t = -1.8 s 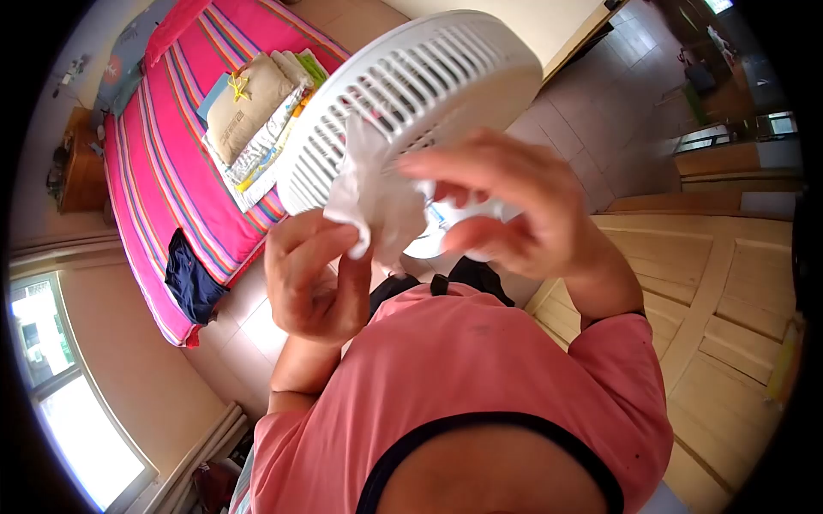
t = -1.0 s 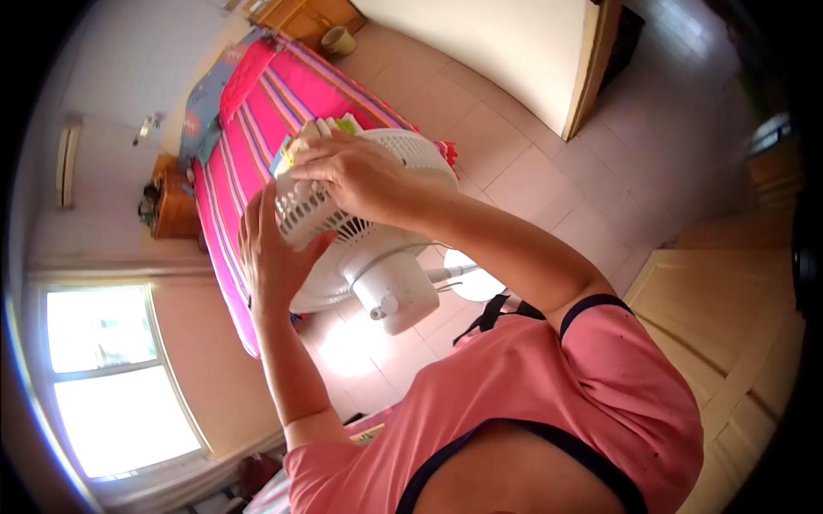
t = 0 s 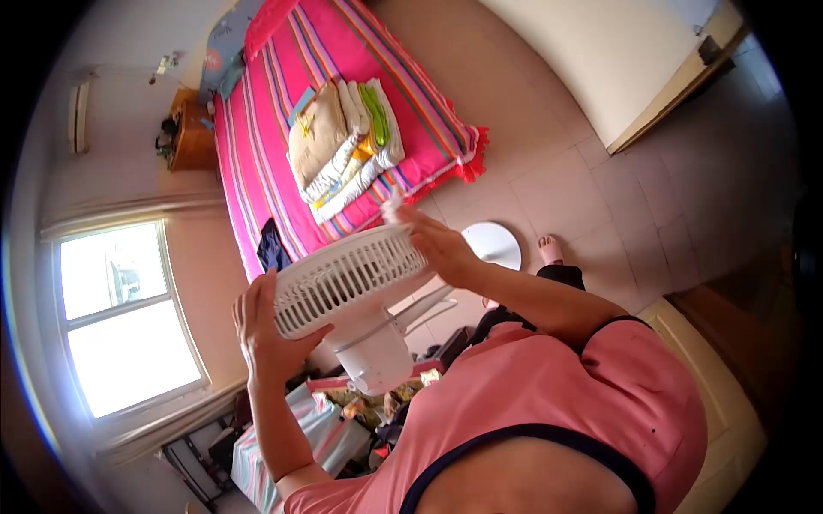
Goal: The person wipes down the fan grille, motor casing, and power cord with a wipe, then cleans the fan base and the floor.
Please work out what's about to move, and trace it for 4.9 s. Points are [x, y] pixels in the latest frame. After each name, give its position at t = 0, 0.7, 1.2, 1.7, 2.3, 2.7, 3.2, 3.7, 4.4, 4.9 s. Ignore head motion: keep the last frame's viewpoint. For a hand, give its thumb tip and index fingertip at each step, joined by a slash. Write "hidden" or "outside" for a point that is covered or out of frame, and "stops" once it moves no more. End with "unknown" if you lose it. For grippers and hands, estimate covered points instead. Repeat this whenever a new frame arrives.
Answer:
white cleaning wipe: [393, 207] [411, 240] [418, 236] [374, 270] [424, 235] [426, 245] [425, 235] [456, 316] [398, 321] [435, 442]
grey fan power cord with plug: [431, 312] [431, 312] [431, 312] [431, 312] [431, 312] [431, 312] [431, 312] [431, 312] [423, 355] [429, 393]
left hand: [322, 326]/[272, 273] [325, 326]/[273, 276] [347, 370]/[309, 379] [361, 368]/[323, 363] [368, 371]/[334, 357] [367, 381]/[335, 359] [368, 378]/[348, 349] [339, 331]/[336, 326] [413, 392]/[412, 382] [381, 451]/[390, 443]
right hand: [412, 241]/[401, 219] [425, 237]/[411, 248] [427, 233]/[417, 246] [379, 263]/[376, 278] [437, 236]/[437, 248] [439, 240]/[437, 251] [423, 241]/[413, 247] [453, 315]/[451, 302] [401, 327]/[388, 309] [425, 440]/[414, 434]

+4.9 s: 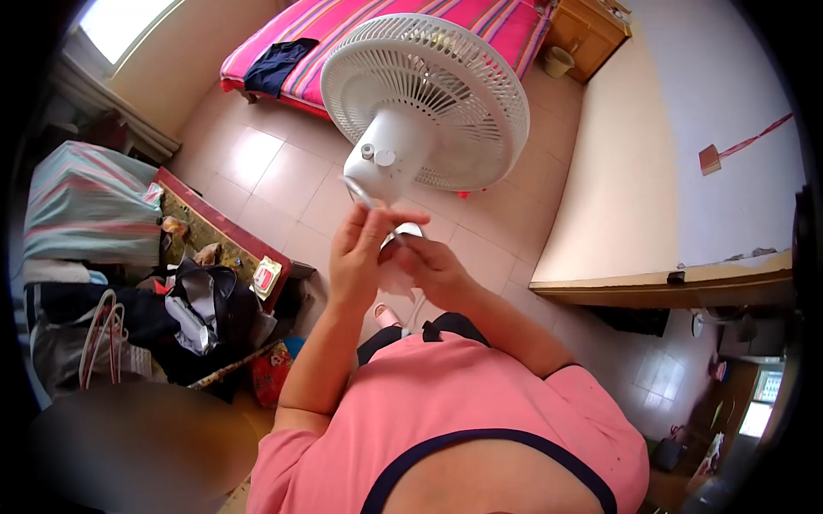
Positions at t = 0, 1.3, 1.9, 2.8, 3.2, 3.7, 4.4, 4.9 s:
white cleaning wipe: [396, 267] [481, 338] [407, 349] [458, 324] [370, 292] [364, 216] [357, 217] [371, 244]
grey fan power cord with plug: [392, 234] [468, 306] [478, 328] [479, 321] [503, 296] [521, 276] [496, 301] [445, 296]
left hand: [376, 209]/[391, 213] [491, 328]/[495, 318] [396, 341]/[409, 339] [445, 320]/[461, 317] [367, 286]/[374, 283] [355, 210]/[366, 210] [339, 217]/[354, 210] [359, 250]/[364, 237]
right hand: [396, 253]/[376, 243] [504, 318]/[489, 332] [566, 333]/[561, 318] [520, 347]/[515, 348] [640, 318]/[639, 330] [711, 343]/[703, 354] [677, 351]/[671, 358] [488, 287]/[494, 254]

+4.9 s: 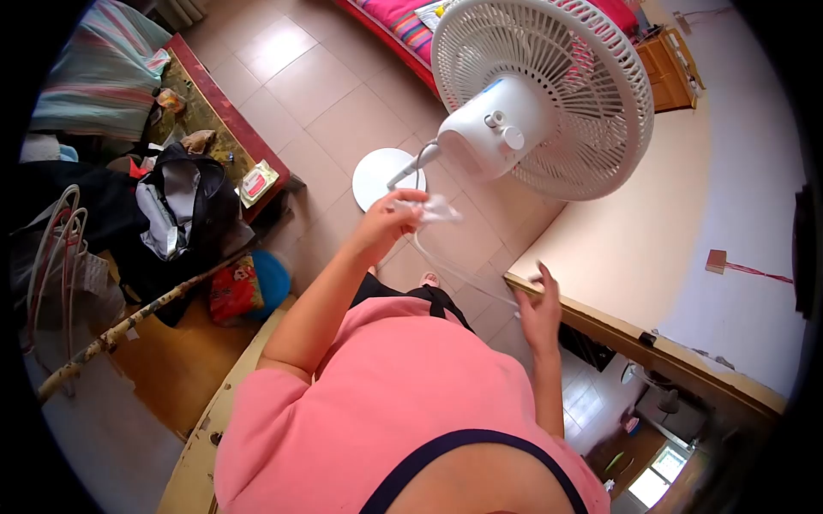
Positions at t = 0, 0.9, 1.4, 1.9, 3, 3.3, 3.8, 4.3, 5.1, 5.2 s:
white cleaning wipe: [431, 209] [432, 247] [432, 143] [457, 148] [463, 101] [499, 75] [510, 86] [522, 99] [480, 105] [479, 103]
grey fan power cord with plug: [460, 276] [401, 197] [496, 211] [510, 230] [455, 213] [434, 201] [422, 198] [430, 210] [420, 188] [420, 190]
left hand: [417, 212]/[423, 198] [421, 247]/[431, 234] [444, 159]/[434, 144] [483, 179]/[464, 145] [455, 124]/[466, 106] [491, 101]/[510, 88] [490, 81]/[497, 105] [502, 114]/[521, 109] [470, 109]/[477, 105] [470, 108]/[477, 104]
right hand: [522, 295]/[539, 266] [436, 223]/[442, 215] [541, 192]/[531, 165] [517, 148]/[501, 95] [505, 167]/[501, 113] [482, 166]/[504, 112] [474, 150]/[501, 104] [480, 170]/[512, 123] [480, 155]/[501, 117] [482, 159]/[503, 120]

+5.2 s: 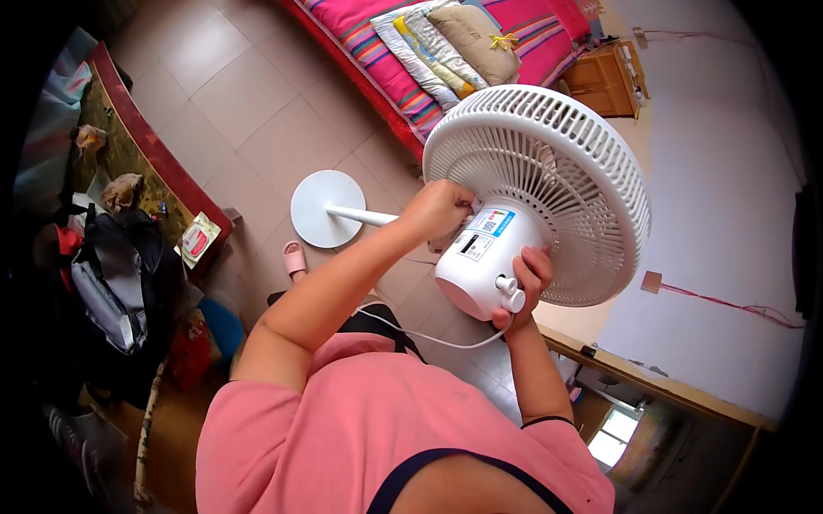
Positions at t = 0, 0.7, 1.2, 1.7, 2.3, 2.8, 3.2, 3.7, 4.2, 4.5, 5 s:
white cleaning wipe: [475, 204] [539, 215] hidden hidden hidden hidden [417, 367] [375, 345] [396, 195] [415, 289] [404, 353]
grey fan power cord with plug: [437, 341] [397, 322] [368, 308] [399, 308] [387, 306] [378, 309] [351, 307] [438, 187] [434, 186] [460, 193] [460, 193]
left hand: [465, 212]/[470, 203] [534, 217]/[538, 207] [545, 257]/[550, 242] [496, 283]/[506, 265] [531, 278]/[541, 266] [412, 270]/[409, 260] [416, 355]/[413, 353] [368, 325]/[388, 297] [386, 178]/[393, 168] [413, 294]/[408, 274] [391, 351]/[390, 347]
right hand: [498, 317]/[513, 261] [488, 322]/[520, 273] [528, 336]/[531, 304] [565, 329]/[562, 314] [552, 328]/[553, 317] [524, 329]/[523, 322] [449, 325]/[445, 321] [561, 360]/[552, 354] [542, 274]/[555, 260] [526, 309]/[543, 304] [405, 347]/[399, 334]

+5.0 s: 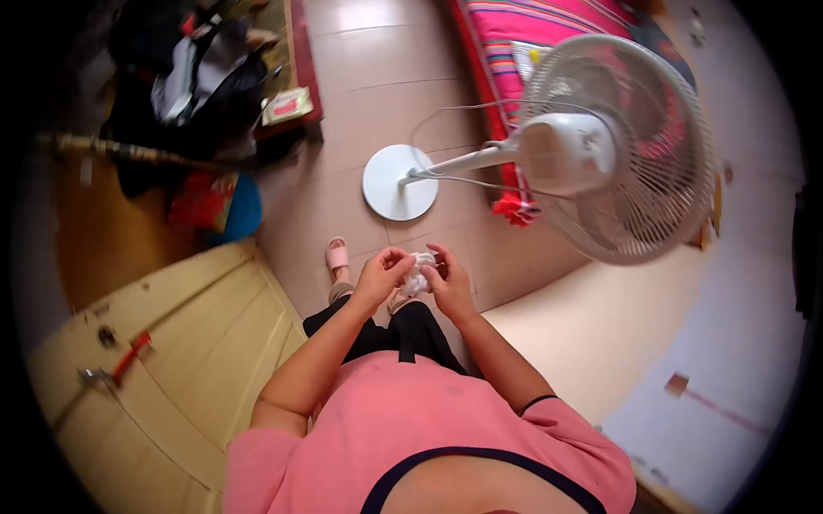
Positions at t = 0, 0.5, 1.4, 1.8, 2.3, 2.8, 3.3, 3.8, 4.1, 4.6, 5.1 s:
white cleaning wipe: [418, 272] [431, 267] hidden hidden [429, 297] [397, 232] [414, 193] [409, 202] [387, 199] [373, 158] [389, 168]
left hand: [408, 255]/[407, 257] [359, 314]/[351, 308] [357, 344]/[355, 344] [403, 335]/[403, 336] [423, 309]/[419, 306] [388, 228]/[387, 229] [353, 186]/[358, 184] [376, 254]/[380, 239] [371, 261]/[381, 252] [364, 248]/[374, 239] [366, 253]/[375, 244]
right hand: [423, 267]/[424, 250] [430, 262]/[432, 258] [403, 346]/[400, 346] [430, 331]/[429, 331] [426, 286]/[426, 282] [397, 220]/[392, 224] [408, 201]/[409, 193] [394, 198]/[407, 189] [376, 205]/[389, 192] [363, 170]/[372, 155] [374, 174]/[383, 162]

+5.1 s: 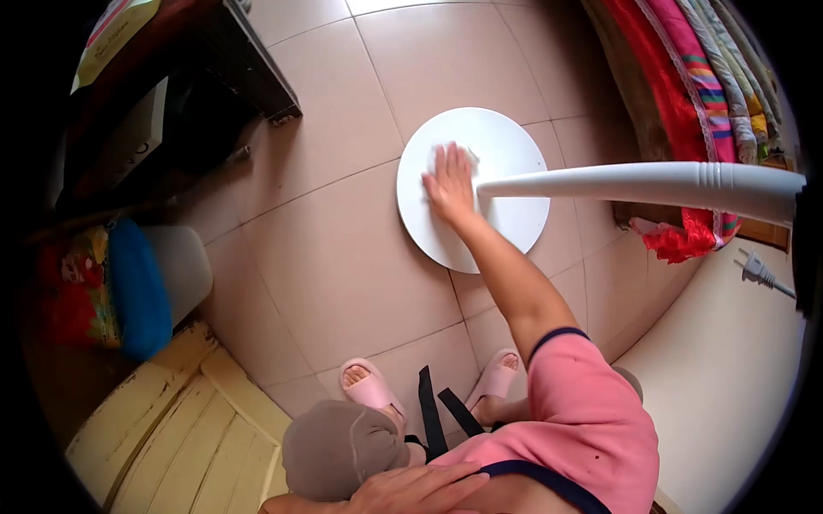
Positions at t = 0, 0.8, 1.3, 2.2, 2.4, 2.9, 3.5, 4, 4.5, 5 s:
white cleaning wipe: [457, 161] [456, 223] [467, 197] [430, 236] [415, 215] [443, 241] [506, 185] [534, 159] [511, 261] [518, 230]
left hand: outside/[482, 477] [454, 513]/[479, 477] [444, 507]/[469, 473] outside/[407, 503] outside/[412, 508] outside/[435, 497] outside/[466, 481] [470, 499]/[484, 469] outside/[485, 483] outside/[480, 483]
right hand: [424, 176]/[442, 147] [437, 236]/[453, 201] [435, 220]/[452, 188] [432, 260]/[421, 232] [413, 241]/[408, 204] [434, 260]/[438, 228] [492, 198]/[501, 173] [519, 171]/[534, 157] [503, 258]/[526, 249] [510, 235]/[535, 215]

